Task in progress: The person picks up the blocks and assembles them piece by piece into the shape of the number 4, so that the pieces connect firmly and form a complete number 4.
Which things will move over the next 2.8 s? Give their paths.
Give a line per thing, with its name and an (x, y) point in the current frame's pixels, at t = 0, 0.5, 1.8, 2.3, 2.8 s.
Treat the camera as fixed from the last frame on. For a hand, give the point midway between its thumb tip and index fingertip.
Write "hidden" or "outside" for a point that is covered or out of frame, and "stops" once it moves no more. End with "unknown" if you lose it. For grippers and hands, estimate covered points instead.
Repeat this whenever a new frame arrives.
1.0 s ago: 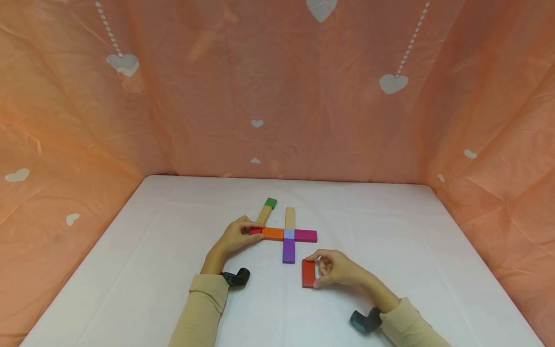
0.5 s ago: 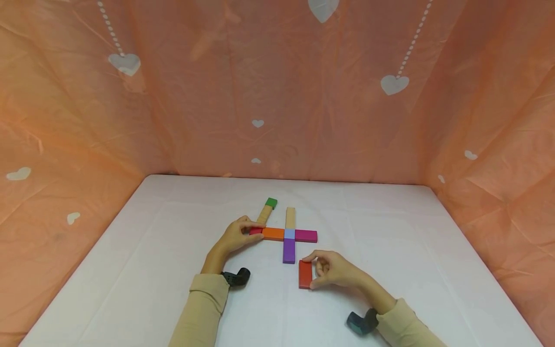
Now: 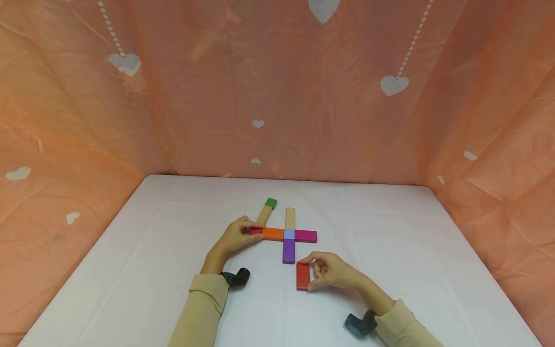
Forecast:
red rectangular block: (303, 276) (301, 278) (295, 278) (291, 278) (290, 279)
right hand: (301, 277) (300, 278) (293, 279) (289, 280) (287, 280)

